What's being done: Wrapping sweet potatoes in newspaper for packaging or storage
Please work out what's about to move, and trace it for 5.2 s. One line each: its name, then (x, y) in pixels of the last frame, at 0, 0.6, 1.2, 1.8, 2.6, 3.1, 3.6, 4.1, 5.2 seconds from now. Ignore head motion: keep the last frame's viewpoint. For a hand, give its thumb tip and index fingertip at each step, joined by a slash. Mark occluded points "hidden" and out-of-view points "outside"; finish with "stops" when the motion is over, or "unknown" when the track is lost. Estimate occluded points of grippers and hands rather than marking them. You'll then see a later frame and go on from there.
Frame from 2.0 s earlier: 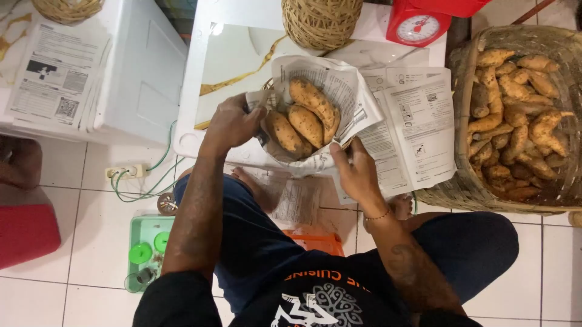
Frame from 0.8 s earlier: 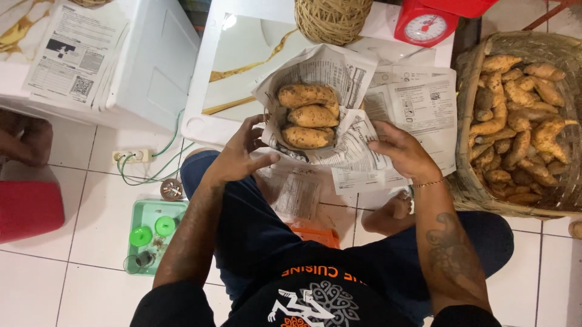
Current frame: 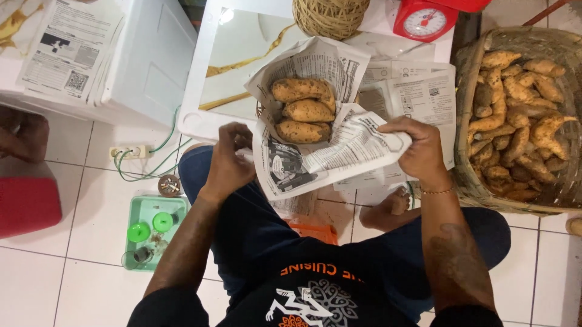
newspaper sheet with small diagrams: (327, 156) (320, 140) (317, 144) (304, 122) (298, 124) (297, 121) (295, 121) (294, 126) (306, 132)
left hand: (263, 148)/(247, 129) (264, 142)/(268, 133) (246, 165)/(269, 123) (274, 152)/(269, 129) (276, 139)/(276, 129) (267, 132)/(266, 126) (270, 144)/(257, 128) (300, 139)/(268, 111) (289, 136)/(287, 136)
right hand: (378, 144)/(380, 132) (381, 118)/(380, 112) (385, 111)/(384, 102) (369, 121)/(398, 131) (320, 125)/(335, 126) (320, 112)/(338, 117) (316, 118)/(314, 115) (303, 121)/(304, 123) (280, 119)/(293, 107)

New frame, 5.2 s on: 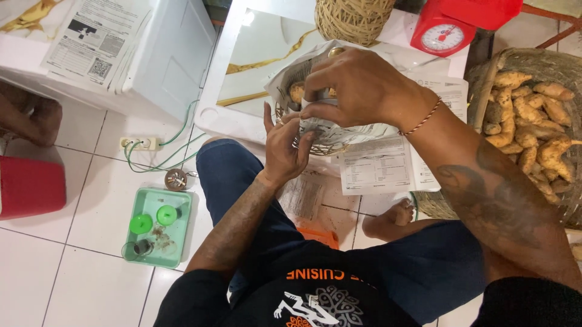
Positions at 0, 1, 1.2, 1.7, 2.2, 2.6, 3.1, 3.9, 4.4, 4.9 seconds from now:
newspaper sheet with small diagrams: (326, 129) (328, 129) (328, 129) (327, 120) (326, 120) (325, 122) (342, 119) (369, 118) (377, 107) (373, 119)
left hand: (309, 132)/(305, 133) (307, 116)/(306, 114) (302, 107)/(303, 107) (309, 135)/(304, 128) (310, 130)/(298, 133) (311, 110)/(313, 102) (295, 106)/(293, 105) (376, 108)/(371, 102) (388, 116)/(367, 119) (372, 136)/(358, 130)
right hand: (304, 114)/(316, 103) (309, 111)/(319, 99) (314, 109)/(302, 79) (322, 102)/(311, 83) (323, 103)/(306, 86) (322, 103)/(305, 86) (445, 132)/(454, 139) (354, 130)/(372, 122) (346, 138)/(366, 114) (359, 151)/(399, 91)

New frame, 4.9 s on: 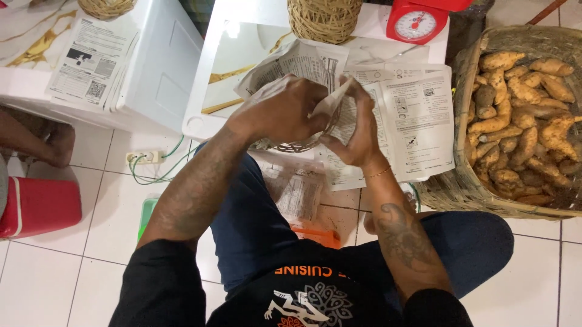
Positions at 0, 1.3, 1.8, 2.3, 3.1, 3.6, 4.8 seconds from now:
newspaper sheet with small diagrams: (327, 109) (316, 111) (316, 116) (311, 123) (306, 123) (297, 115) (291, 103)
left hand: (326, 125)/(314, 121) (332, 102)/(331, 106) (330, 106)/(337, 98) (333, 94)/(321, 99) (327, 102)/(323, 97) (278, 143)/(259, 124) (264, 129)/(243, 108)
right hand: (317, 141)/(351, 79) (304, 125)/(312, 104) (316, 118)/(321, 118) (321, 129)/(323, 111) (321, 119)/(327, 112) (317, 130)/(319, 109) (321, 106)/(322, 115)

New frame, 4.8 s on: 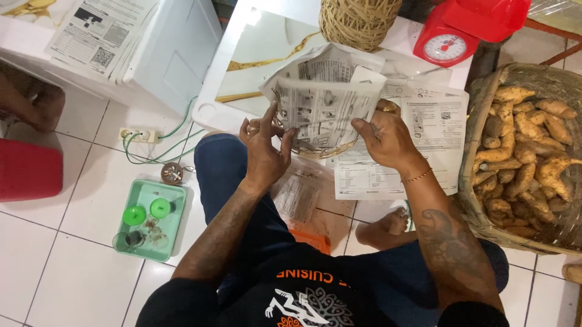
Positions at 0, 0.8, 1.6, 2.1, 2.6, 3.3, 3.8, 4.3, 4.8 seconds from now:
newspaper sheet with small diagrams: (325, 109) (318, 102) (316, 101) (308, 103) (319, 98) (322, 94) (318, 96) (312, 100) (313, 106)
left hand: (291, 130)/(274, 105) (291, 107)/(274, 84) (283, 131)/(265, 102) (290, 130)/(276, 106) (324, 124)/(323, 117) (311, 123)/(311, 100) (302, 109)/(311, 83) (315, 135)/(305, 82) (297, 116)/(305, 82)
right hand: (356, 118)/(354, 126) (359, 103)/(368, 76) (360, 124)/(367, 90) (356, 117)/(366, 89) (350, 121)/(359, 111) (331, 131)/(333, 121) (322, 129)/(319, 101) (315, 119)/(326, 87) (319, 115)/(334, 88)

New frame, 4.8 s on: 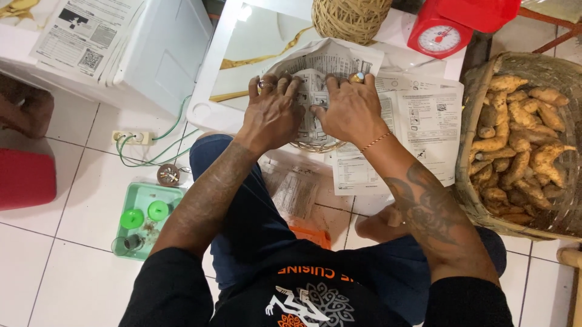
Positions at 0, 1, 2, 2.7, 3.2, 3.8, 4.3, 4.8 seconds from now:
small woven basket of sweet potatoes: (314, 107) (314, 106) (321, 95) (320, 96) (317, 92) (312, 86) stops
newspaper sheet with small diagrams: (312, 102) (309, 89) (309, 89) (309, 89) (309, 89) (309, 89) (314, 88) (317, 86)
newspaper sheet with text and photos: (329, 57) (330, 59) (275, 92) (272, 82) (291, 136) (324, 142) (306, 142) (306, 142)
left hand: (294, 113)/(301, 77) (273, 90)/(254, 74) (317, 202)/(312, 164) (320, 159)/(304, 149) (293, 92)/(282, 91) (302, 134)/(278, 131) (285, 69)/(290, 57) (289, 55)/(296, 52)
right hand: (315, 110)/(330, 82) (348, 105)/(356, 110) (313, 139)/(331, 121) (326, 147)/(331, 139) (357, 116)/(343, 125) (359, 112)/(348, 113) (381, 93)/(356, 95) (346, 74)/(349, 56)

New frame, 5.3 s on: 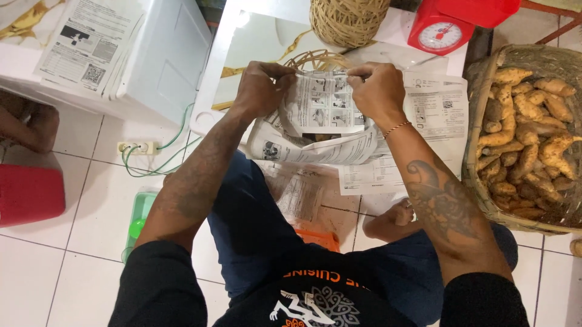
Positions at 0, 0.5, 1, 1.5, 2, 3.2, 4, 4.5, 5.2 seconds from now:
newspaper sheet with text and photos: (314, 148) (314, 148) (319, 151) (332, 144) (329, 142) (330, 155) (333, 79) (331, 74) (309, 90)
left hand: (292, 76)/(298, 73) (296, 107)/(295, 85) (320, 132)/(322, 127) (339, 153)/(332, 144) (315, 127)/(322, 129) (264, 163)/(290, 162) (257, 75)/(255, 94) (261, 64)/(271, 65) (296, 134)/(260, 104)
right hand: (348, 78)/(347, 77) (348, 103)/(349, 82) (359, 122)/(353, 125) (346, 126)/(347, 130) (365, 116)/(353, 123) (371, 153)/(357, 151) (405, 89)/(401, 110) (431, 38)/outside (313, 74)/(320, 63)

